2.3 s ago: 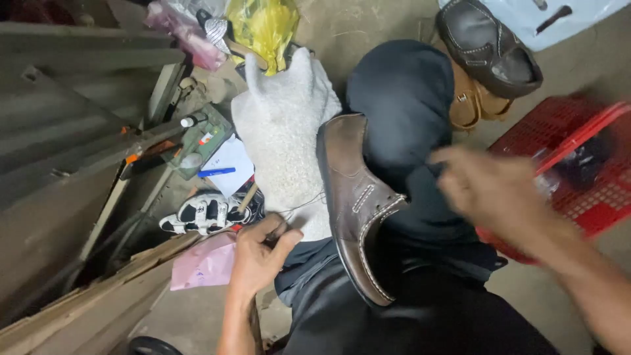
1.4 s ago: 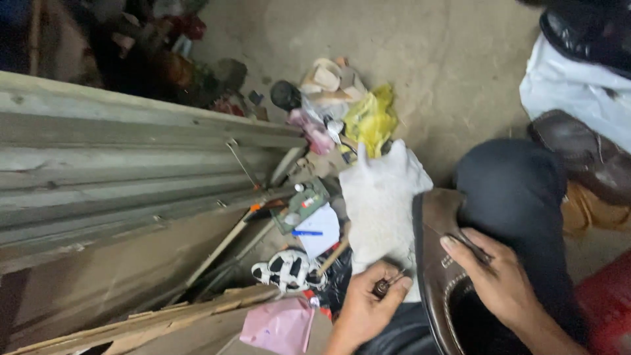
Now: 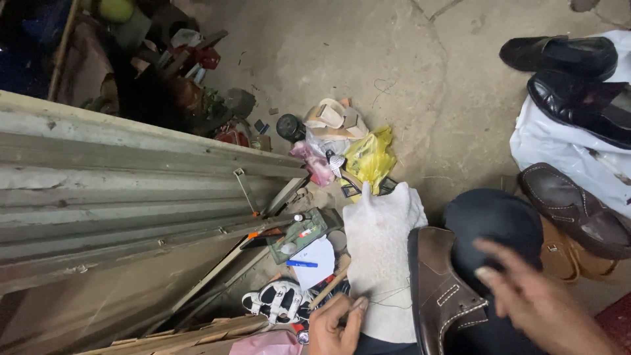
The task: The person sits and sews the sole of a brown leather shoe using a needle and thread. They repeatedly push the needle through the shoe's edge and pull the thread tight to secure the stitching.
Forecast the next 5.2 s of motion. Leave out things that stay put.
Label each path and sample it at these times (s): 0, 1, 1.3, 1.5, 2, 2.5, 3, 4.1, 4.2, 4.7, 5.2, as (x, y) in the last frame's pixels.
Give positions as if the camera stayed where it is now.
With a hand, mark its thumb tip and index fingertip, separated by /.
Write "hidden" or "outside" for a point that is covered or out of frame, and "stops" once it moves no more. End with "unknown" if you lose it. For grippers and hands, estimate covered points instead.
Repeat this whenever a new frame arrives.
brown leather shoe: (439, 294) (439, 294) (436, 295) (439, 303) (451, 299) (457, 301) (448, 299) (459, 305) stops
stitching awl needle: (344, 319) (381, 303) (382, 301) (381, 303) (409, 298) (418, 293) hidden (396, 298) (391, 302) (401, 309) (386, 280)
thin dark thread: (388, 298) hidden hidden hidden (425, 295) (425, 287) (411, 296) (519, 305) (522, 309) (565, 349) (384, 299)
left hand: (362, 301)/(340, 327) (400, 286)/(400, 303) (400, 290)/(394, 302) (400, 289)/(399, 299) (417, 285)/(417, 283) (424, 282)/(428, 271) (412, 298)/(416, 300) (413, 294)/(411, 266) (404, 297)/(409, 286) (409, 297)/(420, 285) (382, 300)/(384, 279)
right hand: (486, 277)/(475, 245) (584, 252)/(606, 219) (451, 280)/(448, 263) (445, 277)/(454, 258) (477, 280)/(480, 251) (479, 280)/(480, 249) (465, 278)/(466, 250) (561, 263)/(552, 285) (566, 284)/(560, 298) (627, 313)/(620, 327) (539, 303)/(513, 267)

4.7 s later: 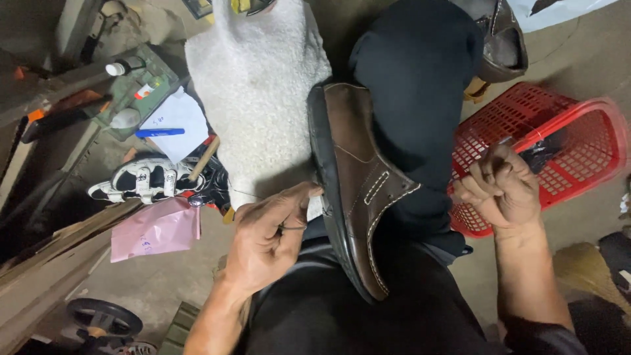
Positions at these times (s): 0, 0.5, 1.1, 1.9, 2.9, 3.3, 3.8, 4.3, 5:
brown leather shoe: (353, 187) (353, 187) (359, 205) (359, 198) (348, 172) (347, 173) (340, 196) (331, 193) (333, 199)
stitching awl needle: (290, 227) (265, 200) (324, 255) (326, 243) (317, 200) (316, 203) (293, 215) (288, 214) (289, 222)
thin dark thread: (434, 191) (269, 189) (269, 189) (269, 189) (269, 189) (269, 189) hidden hidden (350, 144)
left hand: (299, 208)/(312, 189) (262, 228)/(262, 197) (299, 281)/(315, 260) (293, 279)/(314, 252) (282, 229)/(319, 198) (297, 217)/(327, 187) (279, 233)/(303, 208) (277, 230)/(299, 206) (289, 230)/(304, 207)
right hand: (504, 170)/(491, 180) (454, 208)/(430, 157) (384, 210)/(374, 195) (387, 210)/(382, 191) (353, 205)/(340, 175) (349, 202)/(339, 172) (410, 196)/(391, 183) (391, 169)/(393, 157) (375, 170)/(363, 161)

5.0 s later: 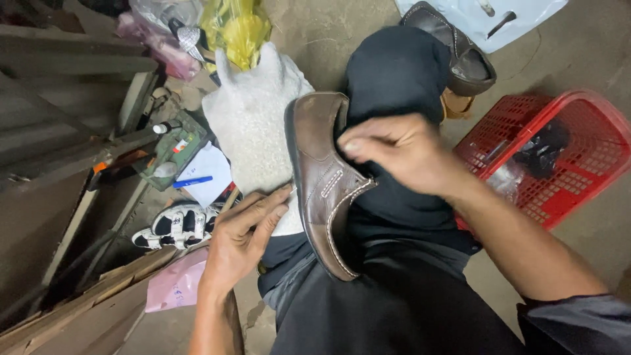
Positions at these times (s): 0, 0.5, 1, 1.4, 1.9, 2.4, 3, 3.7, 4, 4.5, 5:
stitching awl needle: (283, 197) (279, 200) (282, 197) (288, 194) (292, 187) (293, 185) (292, 192) (289, 197) (280, 204) (257, 229) (260, 218)
thin dark thread: (340, 148) (287, 186) (284, 186) (282, 186) (286, 181) (290, 179) (280, 185) (289, 188) (286, 188) (280, 193) (287, 185)
left hand: (284, 206)/(294, 182) (281, 209)/(293, 188) (288, 204)/(302, 187) (283, 205)/(294, 190) (286, 195)/(305, 187) (292, 199)/(310, 187) (282, 211)/(301, 187) (304, 199)/(299, 191) (303, 201)/(272, 221) (286, 228)/(253, 236) (283, 199)/(279, 188)
right hand: (352, 148)/(341, 143) (337, 171)/(324, 164) (329, 174)/(318, 165) (326, 174)/(315, 165) (329, 170)/(323, 169) (325, 171)/(310, 156) (334, 178)/(336, 186) (357, 157)/(349, 156) (353, 155)/(340, 149) (379, 165)/(357, 158) (324, 162)/(325, 151)

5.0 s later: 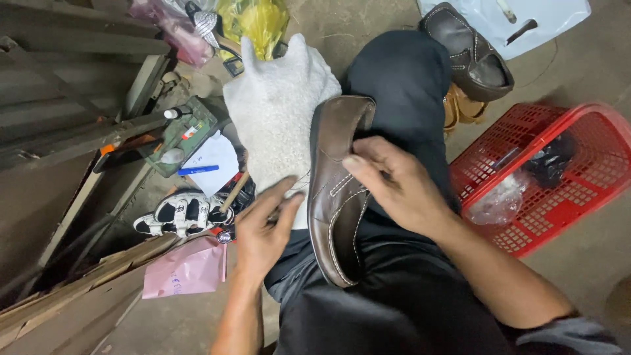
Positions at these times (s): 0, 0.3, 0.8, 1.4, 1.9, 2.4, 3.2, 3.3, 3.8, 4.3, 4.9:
brown leather shoe: (337, 189) (345, 184) (347, 185) (354, 190) (344, 177) stops
stitching awl needle: (276, 212) (280, 217) (272, 216) (325, 187) (96, 259) (99, 278) (303, 191) (296, 198) (307, 201) (309, 202) (308, 213)
thin dark thread: (299, 180) (310, 169) (303, 179) (319, 165) (280, 195) (290, 167) (401, 161) (404, 168) (428, 182) (443, 178) (277, 202)
left hand: (300, 195)/(297, 183) (308, 207)/(305, 214) (277, 206)/(276, 240) (320, 180)/(330, 175) (132, 249)/(147, 242) (128, 258)/(140, 274) (308, 189)/(310, 173) (303, 193)/(312, 178) (321, 193)/(329, 182) (317, 195)/(330, 176) (319, 202)/(327, 183)
right hand: (346, 160)/(345, 149) (341, 130)/(341, 149) (348, 132)/(340, 131) (370, 131)/(354, 137) (394, 181)/(395, 155) (400, 156)/(426, 176) (452, 128)/(449, 159) (436, 143)/(444, 168) (476, 158)/(481, 183) (526, 124)/(523, 148) (434, 159)/(426, 136)

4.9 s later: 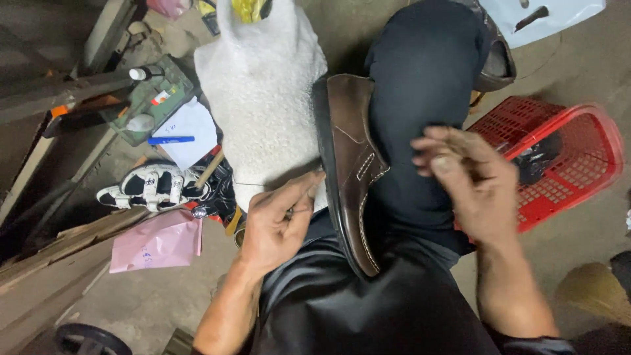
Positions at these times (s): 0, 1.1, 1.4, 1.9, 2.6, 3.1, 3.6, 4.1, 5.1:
brown leather shoe: (350, 173) (371, 178) (373, 178) (348, 178) (346, 151) (342, 161) (334, 183) stops
stitching awl needle: (296, 207) (359, 228) (360, 219) (305, 194) (310, 189) (312, 195) (286, 196) stops
thin dark thread: (251, 183) (251, 183) (251, 183) (251, 183) (251, 183) (251, 183) hidden hidden (344, 141)
left hand: (309, 197)/(318, 176) (331, 262)/(351, 235) (324, 254)/(351, 227) (279, 228)/(302, 197) (287, 215)/(318, 182) (304, 206)/(326, 171) (280, 215)/(294, 188) (285, 214)/(297, 187) (289, 213)/(298, 184)
right hand: (437, 161)/(429, 133) (405, 165)/(385, 145) (404, 163)/(382, 144) (340, 187)/(331, 137) (343, 189)/(332, 148) (342, 185)/(338, 153) (500, 134)/(482, 142) (375, 176)/(380, 157) (364, 143)/(352, 138)

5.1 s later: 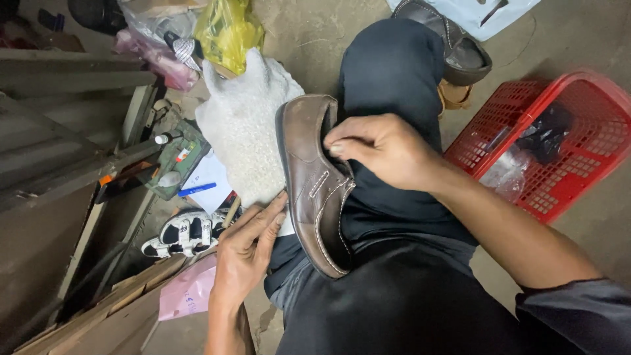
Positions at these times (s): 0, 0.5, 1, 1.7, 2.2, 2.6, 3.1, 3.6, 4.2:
brown leather shoe: (314, 183) (314, 184) (319, 183) (323, 180) (322, 181) (324, 179) (326, 182) (321, 183) (323, 178)
stitching awl needle: (278, 204) (279, 205) (279, 200) (287, 194) (280, 196) (287, 195) (292, 197) (288, 197) (282, 202)
thin dark thread: (330, 153) hidden hidden hidden hidden hidden hidden hidden (292, 197)
left hand: (282, 221)/(284, 193) (279, 225)/(284, 200) (274, 215)/(289, 193) (283, 205)/(300, 196) (277, 196)/(296, 190) (283, 195)/(297, 193) (294, 203)/(300, 204) (288, 206)/(290, 200) (305, 209)/(277, 218)
right hand: (335, 147)/(324, 145) (331, 172)/(343, 184) (323, 179)/(322, 185) (330, 174)/(332, 178) (327, 169)/(317, 160) (327, 169)/(315, 160) (335, 173)/(322, 166) (350, 155)/(334, 153) (357, 155)/(337, 152)

